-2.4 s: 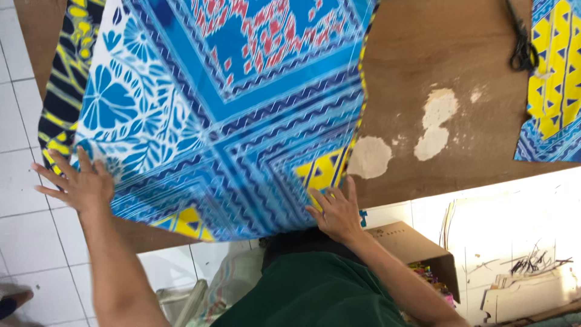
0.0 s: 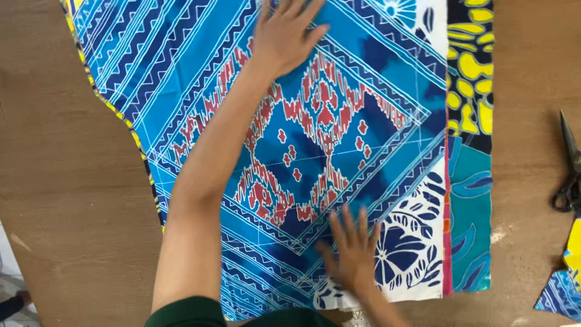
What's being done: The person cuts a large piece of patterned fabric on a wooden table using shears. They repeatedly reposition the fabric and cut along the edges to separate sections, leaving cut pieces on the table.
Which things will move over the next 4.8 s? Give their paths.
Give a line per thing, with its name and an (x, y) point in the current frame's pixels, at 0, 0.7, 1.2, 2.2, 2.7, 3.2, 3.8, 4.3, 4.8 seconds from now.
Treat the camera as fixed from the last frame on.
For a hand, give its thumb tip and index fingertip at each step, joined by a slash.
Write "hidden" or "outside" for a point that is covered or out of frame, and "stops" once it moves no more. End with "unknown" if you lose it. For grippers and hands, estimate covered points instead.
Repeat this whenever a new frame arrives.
large layered blue patterned fabric: (295, 150) (299, 166) (316, 219) (305, 259) (309, 242) (307, 239) (324, 243) (324, 243) (402, 196)
black shears: (571, 173) (571, 173) (571, 173) (571, 173) (571, 173) (571, 173) (571, 173) outside (569, 166)
right hand: (317, 242)/(335, 209) (415, 87)/(450, 66) (411, 242)/(432, 226) outside/(306, 326) (434, 286)/(435, 283) (471, 288)/(469, 288) outside outside outside

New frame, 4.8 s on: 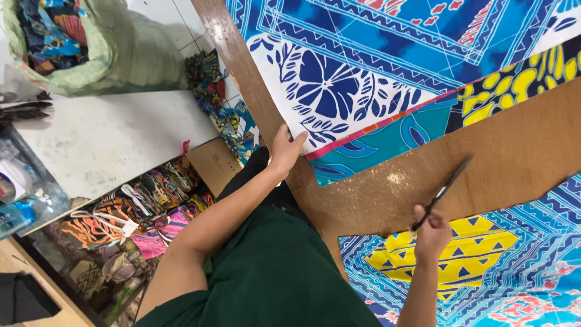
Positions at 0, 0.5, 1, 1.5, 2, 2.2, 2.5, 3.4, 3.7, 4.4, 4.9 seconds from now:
large layered blue patterned fabric: (390, 68) (389, 92) (391, 93) (388, 88) (384, 87) (382, 88) (383, 86) (380, 78) (382, 77) (380, 70) (375, 72)
black shears: (438, 197) (392, 212) (369, 195) (353, 176) (344, 166) (337, 159) (328, 148) (297, 112) (292, 107) (276, 99) (362, 174)
white and teal fabric strip: hidden hidden hidden hidden hidden hidden hidden (299, 134) (299, 133) (292, 132) (165, 134)
left hand: (305, 133)/(301, 127) (319, 164)/(321, 165) (321, 170)/(324, 174) (311, 153)/(317, 160) (309, 150)/(316, 156) (309, 150)/(316, 157) (309, 151)/(316, 157) (309, 153)/(316, 159) (309, 153)/(316, 159) (300, 155)/(307, 158) (159, 144)/(155, 143)
right hand: (419, 212)/(425, 211) (392, 234)/(398, 235) (371, 219)/(384, 224) (358, 203)/(367, 208) (347, 193)/(359, 198) (341, 185)/(353, 189) (332, 174)/(345, 180) (304, 139)/(318, 147) (297, 130)/(314, 140) (282, 128)/(301, 132) (343, 183)/(358, 195)

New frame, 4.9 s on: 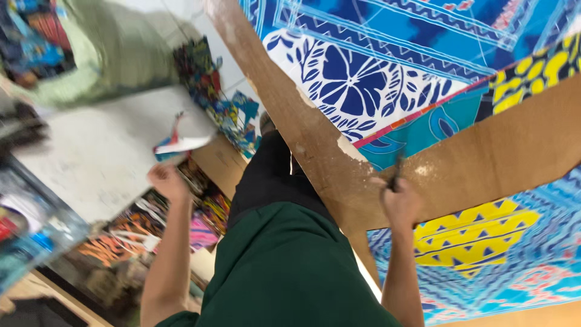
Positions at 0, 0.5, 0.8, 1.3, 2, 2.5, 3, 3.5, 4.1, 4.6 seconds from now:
large layered blue patterned fabric: (404, 64) (362, 43) (324, 35) (297, 36) (298, 38) (301, 26) (311, 3) (359, 28) stops
black shears: (397, 173) (443, 201) (426, 195) (426, 195) (426, 195) (426, 195) (426, 195) (426, 195) (439, 202) (346, 189)
left hand: (175, 157)/(171, 156) (274, 52)/(278, 45) (272, 41)/(273, 31) (279, 40)/(279, 31) (280, 39)/(278, 29) (273, 27)/(283, 9) outside outside (237, 27)/(242, 14) (245, 46)/(254, 41)
right hand: (374, 181)/(390, 192) (410, 201)/(419, 213) (344, 135)/(353, 135) (297, 85)/(311, 78) (305, 82)/(311, 79) (301, 78)/(312, 76) (368, 92)/(394, 102) (397, 183)/(418, 190) (405, 207)/(427, 211) (334, 194)/(322, 193)

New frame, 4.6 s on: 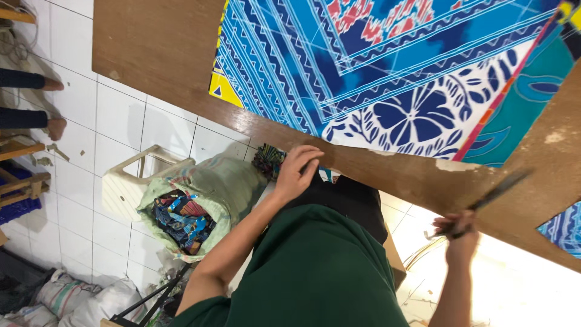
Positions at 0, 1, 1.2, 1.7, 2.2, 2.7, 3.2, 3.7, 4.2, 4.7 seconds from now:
large layered blue patterned fabric: (381, 73) (347, 101) (348, 106) (347, 108) (349, 107) (363, 107) (380, 98) (384, 89) (390, 72) (387, 63)
black shears: (477, 207) (352, 170) (351, 167) (351, 166) (355, 164) (366, 161) (378, 146) (375, 131) (355, 117) (340, 107)
left hand: (316, 161)/(320, 153) (341, 142)/(340, 151) (347, 144)/(345, 155) (348, 144)/(341, 156) (346, 141)/(343, 153) (346, 141)/(344, 154) (345, 139)/(348, 148) stops
right hand: (465, 214)/(450, 218) (339, 196)/(335, 201) (337, 191)/(332, 198) (335, 191)/(333, 200) (343, 195)/(345, 206) (363, 192)/(368, 200) (388, 179)/(399, 184) (393, 159)/(406, 161) (379, 144)/(395, 142) (370, 132)/(385, 129)

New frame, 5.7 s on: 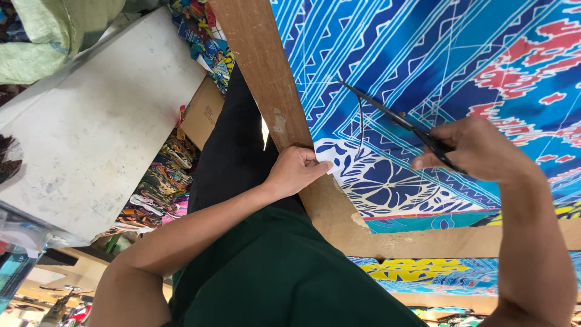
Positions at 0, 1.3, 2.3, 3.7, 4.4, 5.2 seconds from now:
large layered blue patterned fabric: (436, 104) (442, 125) (480, 124) (505, 86) (516, 75) (493, 114)
black shears: (404, 123) (386, 92) (308, 136) (304, 70) outside (335, 170)
left hand: (330, 165)/(326, 169) (315, 168)/(315, 169) (294, 75)/(293, 84) (289, 56)/(287, 74) (284, 58)/(283, 75) (417, 74)/(484, 41)
right hand: (411, 166)/(435, 161) (412, 137)/(446, 123) (296, 169)/(299, 170) (284, 110)/(297, 129) (280, 45)/(290, 77) (296, 196)/(300, 207)

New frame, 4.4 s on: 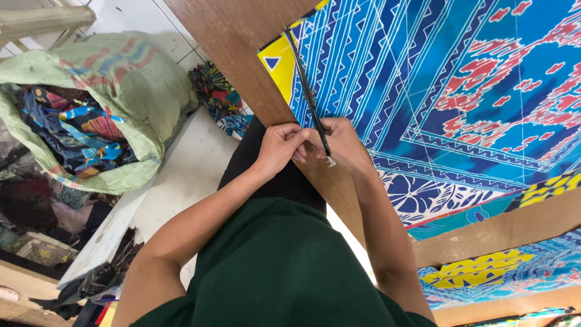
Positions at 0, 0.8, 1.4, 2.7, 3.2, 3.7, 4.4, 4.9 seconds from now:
large layered blue patterned fabric: (445, 109) (440, 126) (442, 127) (475, 187) stops
black shears: (310, 100) (361, 193) (413, 240) (451, 242) (448, 231) (444, 221) (439, 204) (436, 193)
left hand: (305, 131)/(307, 141) (391, 119)/(422, 93) (390, 173)/(403, 159) (421, 234)/(436, 222) (416, 232)/(432, 220) stops
right hand: (303, 130)/(313, 143) (338, 218)/(343, 228) (400, 257)/(398, 261) (450, 262)/(457, 265) (447, 253)/(454, 255) (443, 244)/(446, 245) (438, 229)/(441, 231) (433, 216)/(440, 221)

